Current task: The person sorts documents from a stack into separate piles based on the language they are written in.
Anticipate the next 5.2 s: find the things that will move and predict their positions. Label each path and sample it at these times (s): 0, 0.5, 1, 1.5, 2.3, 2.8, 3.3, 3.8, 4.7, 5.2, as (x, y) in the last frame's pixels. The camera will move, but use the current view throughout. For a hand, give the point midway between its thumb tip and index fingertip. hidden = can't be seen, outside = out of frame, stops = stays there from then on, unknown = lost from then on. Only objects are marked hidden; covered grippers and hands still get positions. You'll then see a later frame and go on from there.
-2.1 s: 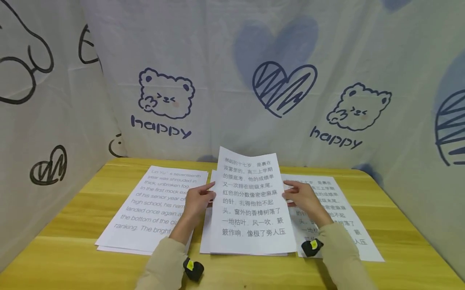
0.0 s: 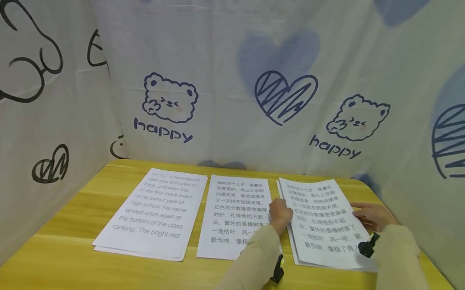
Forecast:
left hand: (283, 204) (282, 202) (281, 194) (257, 182) (214, 183) (208, 190) (205, 192) (206, 197) stops

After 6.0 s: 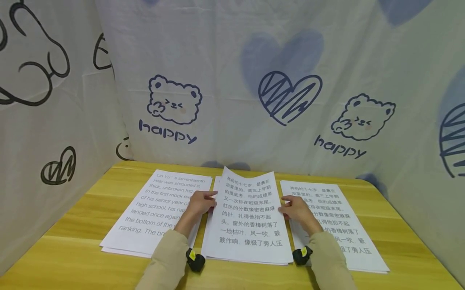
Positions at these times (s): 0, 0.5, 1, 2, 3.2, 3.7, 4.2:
white sheet with Chinese text: (249, 213) (249, 207) (249, 202) (282, 192) (312, 207) (320, 213) (324, 217)
left hand: (215, 195) (213, 192) (213, 188) (243, 178) (273, 193) (281, 200) (285, 200)
right hand: (277, 201) (277, 200) (278, 194) (306, 182) (339, 194) (344, 197) (346, 201)

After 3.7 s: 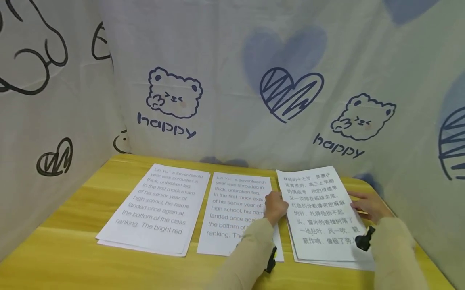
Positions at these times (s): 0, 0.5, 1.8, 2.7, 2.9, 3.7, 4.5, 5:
left hand: (280, 198) (283, 198) (294, 193) (254, 184) (242, 180) (213, 183) (209, 192) (211, 199)
right hand: (342, 196) (343, 201) (323, 192) (281, 189) (277, 189) (271, 189) (273, 196) (270, 204)

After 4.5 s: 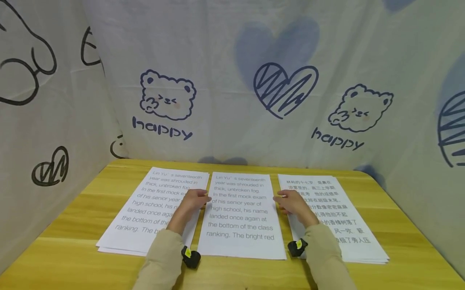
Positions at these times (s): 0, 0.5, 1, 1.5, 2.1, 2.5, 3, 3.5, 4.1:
white sheet with English text: (241, 212) (241, 212) (242, 212) (243, 209) (247, 196) (247, 195) (242, 196) (224, 190) (193, 193)
left hand: (208, 193) (210, 199) (213, 200) (212, 191) (212, 186) (211, 185) (208, 183) (190, 179) (162, 181)
right hand: (273, 194) (270, 202) (271, 202) (270, 196) (278, 191) (278, 185) (274, 186) (255, 181) (228, 183)

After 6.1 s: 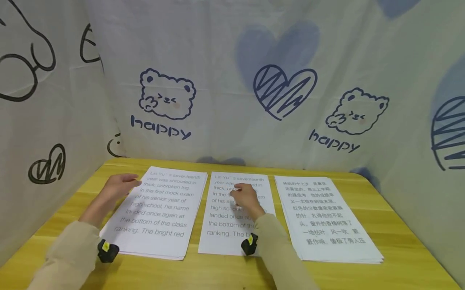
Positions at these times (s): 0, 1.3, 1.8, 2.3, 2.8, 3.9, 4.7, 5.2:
white sheet with English text: (240, 212) (240, 212) (240, 211) (238, 211) (238, 211) (234, 195) (178, 195) (162, 206)
right hand: (231, 186) (271, 198) (269, 200) (266, 201) (267, 197) (266, 187) (214, 186) (199, 194)

